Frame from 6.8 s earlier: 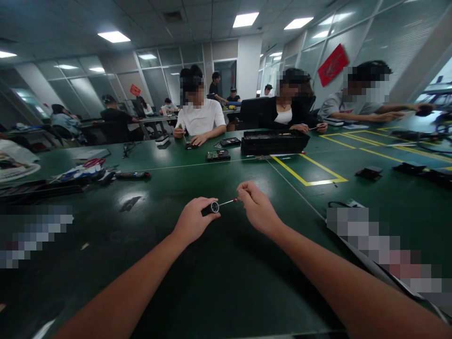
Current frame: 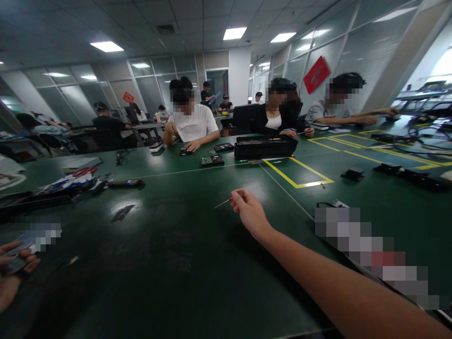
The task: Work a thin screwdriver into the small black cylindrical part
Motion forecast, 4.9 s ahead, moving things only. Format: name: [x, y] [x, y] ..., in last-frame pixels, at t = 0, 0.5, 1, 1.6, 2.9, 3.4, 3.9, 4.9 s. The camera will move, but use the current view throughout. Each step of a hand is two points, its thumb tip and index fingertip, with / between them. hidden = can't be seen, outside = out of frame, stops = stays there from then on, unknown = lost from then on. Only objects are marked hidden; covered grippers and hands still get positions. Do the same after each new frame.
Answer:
thin red-handled screwdriver: [227, 201] [227, 201] [227, 201] [228, 203] [220, 203] [220, 205] [222, 208] [232, 198]
small black cylindrical part: hidden hidden [32, 254] [151, 205] [200, 210] [200, 211] [202, 213] [205, 210]
right hand: [232, 192]/[230, 197] [232, 192]/[230, 196] [232, 192]/[229, 196] [231, 192]/[229, 197] [225, 199]/[223, 201] [221, 203]/[227, 209] [223, 200]/[218, 200] [242, 185]/[238, 193]

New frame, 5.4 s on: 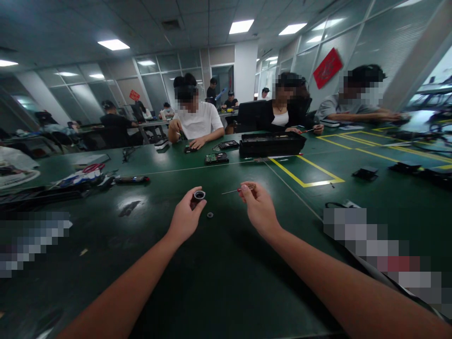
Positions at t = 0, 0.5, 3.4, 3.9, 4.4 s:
thin red-handled screwdriver: [235, 191] [234, 193] [232, 199] stops
small black cylindrical part: [198, 198] [201, 211] hidden hidden hidden
left hand: [204, 200]/[201, 189] [208, 211]/[209, 206] unknown
right hand: [243, 185]/[239, 186] [241, 186]/[237, 188] [237, 189]/[234, 195] stops

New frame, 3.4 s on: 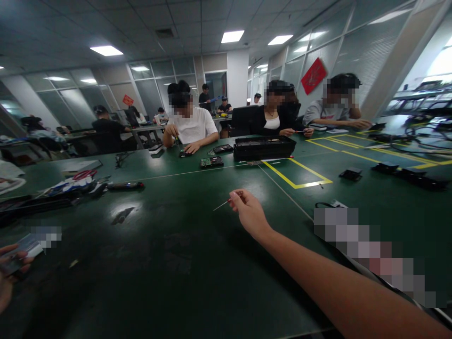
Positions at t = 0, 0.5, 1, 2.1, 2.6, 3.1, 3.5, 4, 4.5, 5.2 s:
small black cylindrical part: hidden hidden [47, 245] [203, 210] [204, 213] [206, 214] [204, 212] [204, 213] [205, 216] [208, 215]
right hand: [231, 193]/[229, 198] [231, 193]/[228, 199] [230, 194]/[228, 198] [234, 192]/[231, 193] [225, 200]/[228, 204] [228, 195]/[232, 206] [226, 203]/[224, 202] [224, 205]/[222, 197] [227, 201]/[223, 199] [244, 186]/[242, 194]

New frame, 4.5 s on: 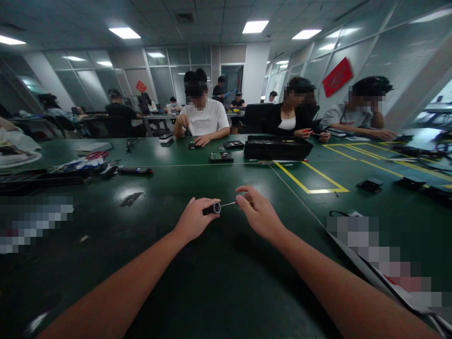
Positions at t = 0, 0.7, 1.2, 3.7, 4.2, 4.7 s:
thin red-handled screwdriver: [234, 202] [245, 197] [242, 192] [238, 196] stops
small black cylindrical part: [213, 209] [216, 208] [207, 199] hidden hidden hidden
left hand: [218, 213]/[222, 201] [220, 212]/[223, 199] [212, 201]/[214, 193] unknown
right hand: [239, 197]/[234, 194] [257, 183]/[253, 191] [248, 187]/[246, 185] [244, 190]/[241, 192] stops

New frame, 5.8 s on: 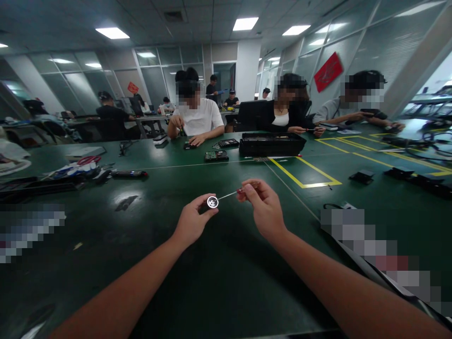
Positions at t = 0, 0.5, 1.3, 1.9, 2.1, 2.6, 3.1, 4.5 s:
thin red-handled screwdriver: [235, 193] [231, 199] [231, 202] [231, 201] [232, 202] [240, 195] [236, 196] [243, 184]
left hand: [217, 210]/[216, 196] [215, 210]/[216, 196] [213, 212]/[216, 199] [214, 213]/[217, 199] [214, 213]/[217, 200] [216, 210]/[218, 196] [217, 214]/[220, 200] [237, 207]/[236, 206]
right hand: [246, 186]/[241, 186] [233, 193]/[242, 204] [234, 197]/[228, 193] [234, 197]/[230, 192] [238, 192]/[233, 195] [251, 181]/[248, 189] [244, 184]/[241, 190] [252, 182]/[249, 179]

